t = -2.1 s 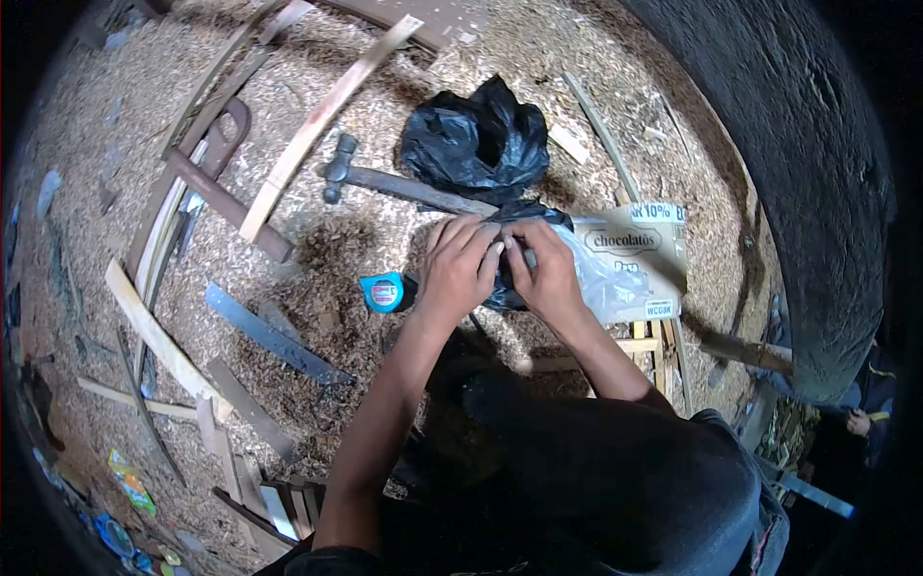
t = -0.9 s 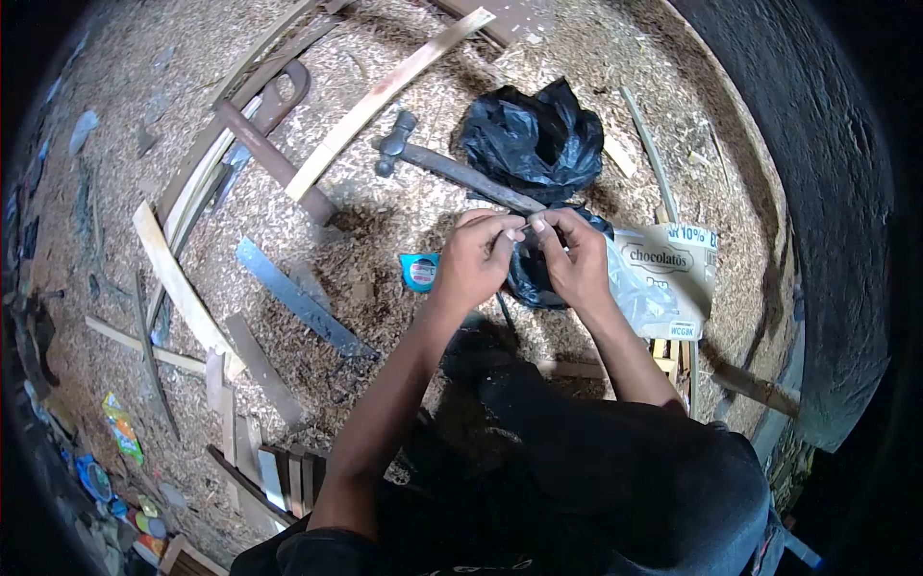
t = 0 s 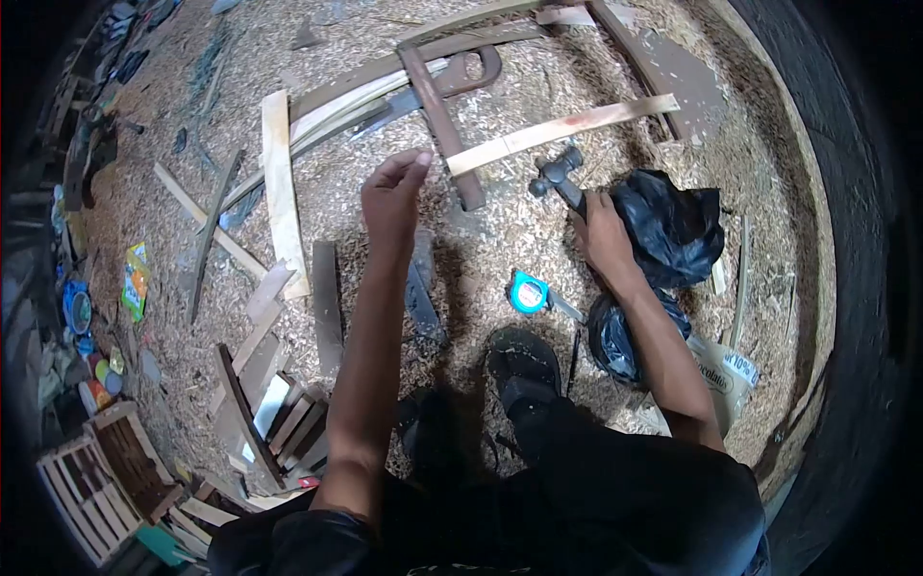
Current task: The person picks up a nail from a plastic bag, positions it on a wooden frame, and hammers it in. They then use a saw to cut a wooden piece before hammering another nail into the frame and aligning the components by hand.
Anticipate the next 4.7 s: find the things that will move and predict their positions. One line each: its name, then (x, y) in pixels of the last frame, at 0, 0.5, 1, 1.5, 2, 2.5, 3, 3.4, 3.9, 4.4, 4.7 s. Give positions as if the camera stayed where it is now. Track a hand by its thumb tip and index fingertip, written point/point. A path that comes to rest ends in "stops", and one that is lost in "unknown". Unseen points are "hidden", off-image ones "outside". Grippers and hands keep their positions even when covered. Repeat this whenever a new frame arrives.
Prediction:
ball-peen hammer: (571, 193) (565, 234) (545, 245) stops
small metal nail: (424, 153) (430, 154) (441, 159) (457, 193) (458, 192) (459, 193) (459, 194) (453, 160) stops
left hand: (424, 159)/(425, 153) (428, 159)/(429, 157) (439, 163)/(439, 162) (459, 196)/(456, 190) (461, 196)/(459, 190) (462, 198)/(458, 191) (462, 198)/(459, 192) (449, 167)/(446, 161) stops
right hand: (575, 217)/(588, 199) (559, 243)/(578, 232) (486, 169)/(474, 142) (483, 172)/(462, 155) (487, 174)/(463, 157) (489, 173)/(462, 157) (487, 172)/(464, 158) (491, 175)/(464, 158) (485, 174)/(466, 162) (487, 172)/(466, 161) (489, 173)/(473, 143)

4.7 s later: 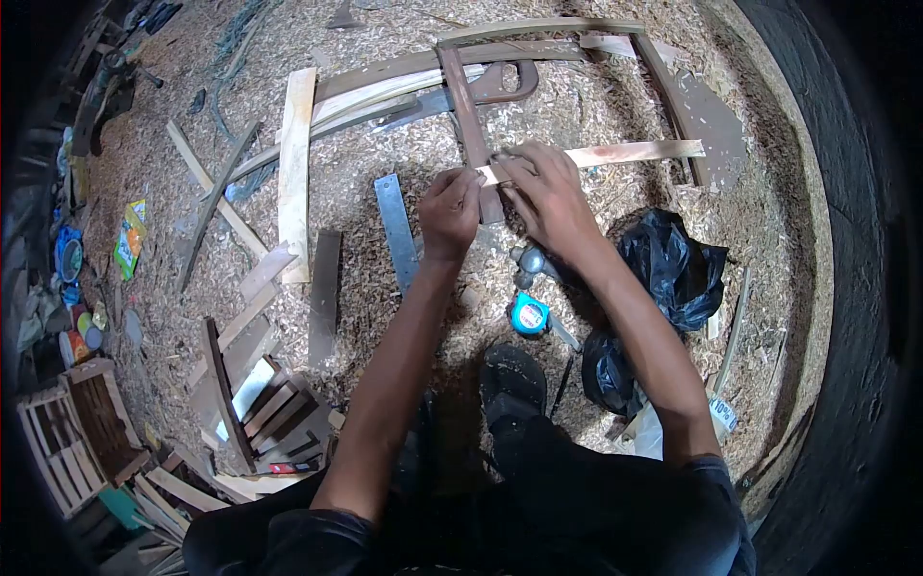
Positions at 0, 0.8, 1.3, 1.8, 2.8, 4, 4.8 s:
ball-peen hammer: (555, 272) (556, 256) (513, 177) (512, 171) (519, 176) (511, 175) (511, 178)
right hand: (514, 191)/(505, 159) (560, 272)/(566, 242) (525, 205)/(536, 186) (522, 197)/(533, 174) (528, 199)/(537, 188) (523, 202)/(530, 175) (524, 202)/(531, 175)

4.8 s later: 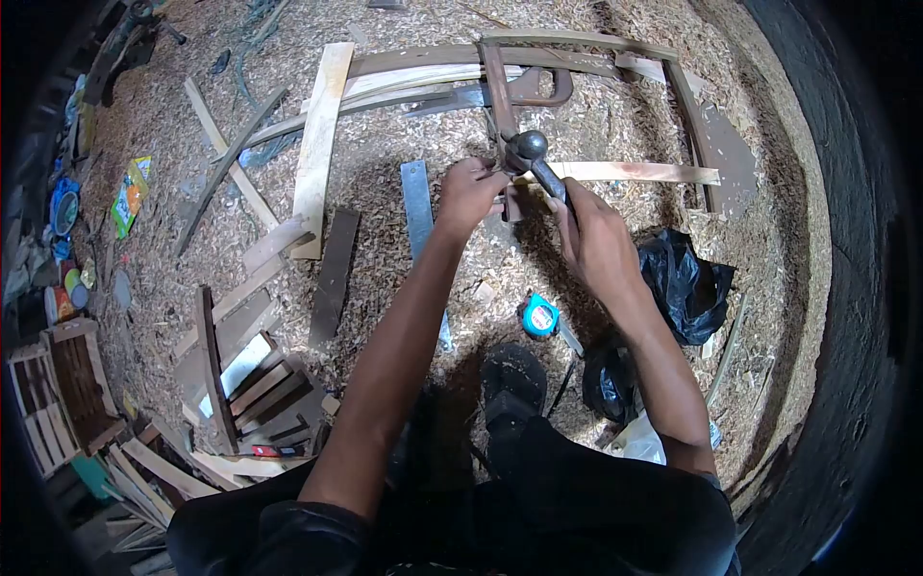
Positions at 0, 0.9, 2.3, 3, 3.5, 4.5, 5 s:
ball-peen hammer: (549, 180) (554, 183) (574, 178) (574, 178) (574, 177) (570, 180) (559, 175)
right hand: (561, 205)/(569, 180) (563, 209)/(569, 193) (579, 199)/(586, 201) (576, 198)/(584, 200) (577, 198)/(583, 200) (577, 207)/(583, 200) (568, 204)/(575, 172)

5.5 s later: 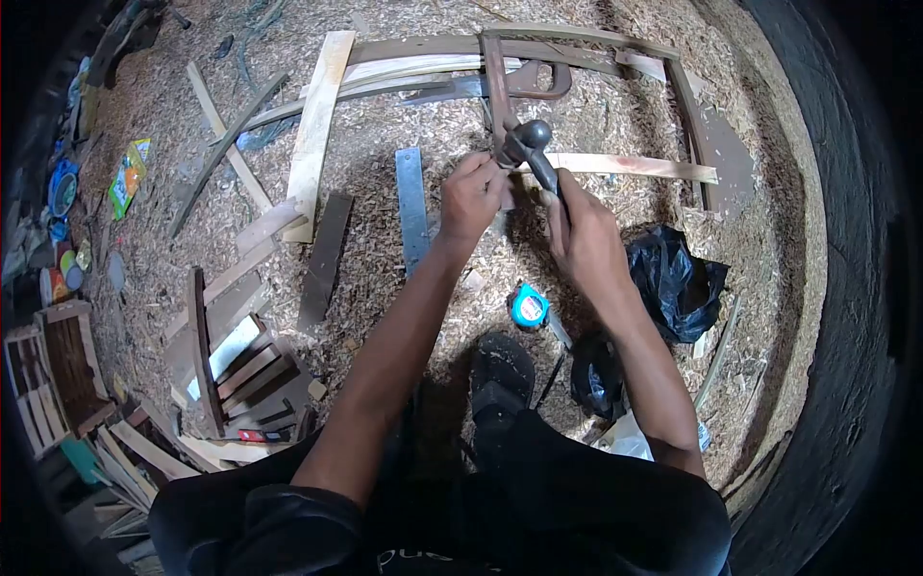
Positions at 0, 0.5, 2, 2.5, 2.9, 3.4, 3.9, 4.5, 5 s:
ball-peen hammer: (544, 171) (553, 172) (545, 170) (543, 168) (546, 169) (564, 170) (561, 176) (554, 174) (562, 172)

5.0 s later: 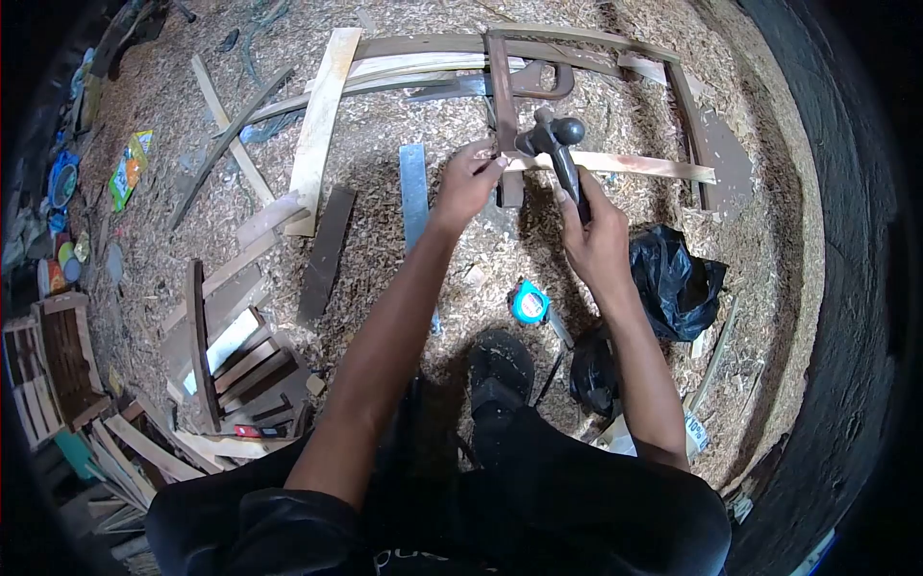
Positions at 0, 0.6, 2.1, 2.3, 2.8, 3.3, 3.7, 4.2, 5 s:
ball-peen hammer: (565, 168) (557, 171) (575, 179) (564, 169) (583, 178) (558, 184) (554, 179) (560, 168) (579, 193)
right hand: (567, 195)/(573, 173) (561, 197)/(568, 179) (562, 196)/(576, 168) (562, 195)/(572, 169) (571, 190)/(574, 176) (553, 201)/(556, 186) (555, 205)/(564, 171) (561, 193)/(567, 169) (569, 204)/(579, 184)

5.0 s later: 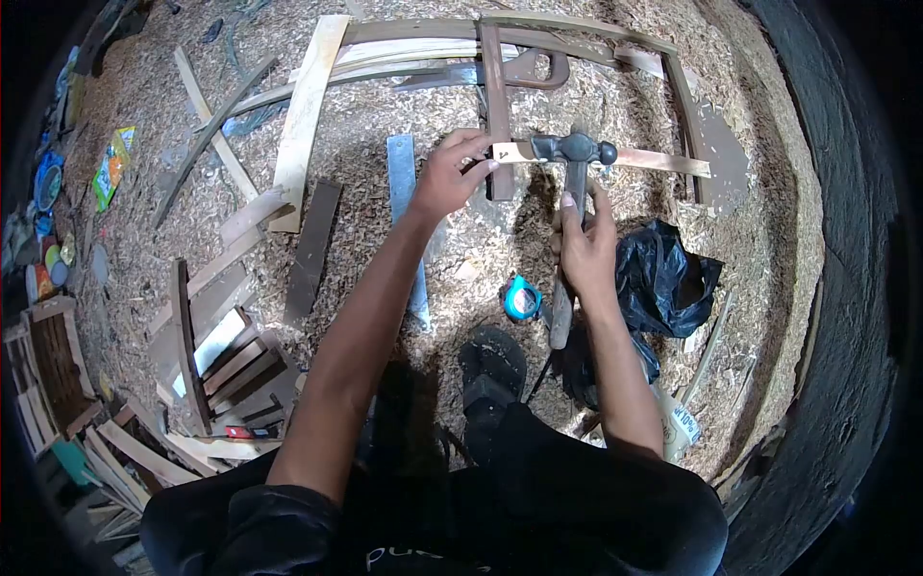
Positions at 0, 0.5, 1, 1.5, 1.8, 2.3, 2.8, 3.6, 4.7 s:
ball-peen hammer: (575, 187) (571, 183) (566, 184) (565, 229) (560, 188) (571, 167) (554, 185) (553, 182) (540, 183)
left hand: (492, 166)/(493, 139) (489, 166)/(494, 139) (486, 167)/(490, 139) (518, 114)/(493, 120) (478, 105)/(478, 126) (474, 114)/(474, 120) (477, 120)/(484, 122) (493, 138)/(488, 127) (492, 140)/(493, 130)
right hand: (565, 199)/(575, 178) (552, 191)/(571, 159) (555, 193)/(573, 165) (547, 242)/(556, 231) (551, 220)/(565, 186) (560, 192)/(570, 165) (545, 212)/(556, 186) (540, 206)/(553, 183) (536, 208)/(543, 198)

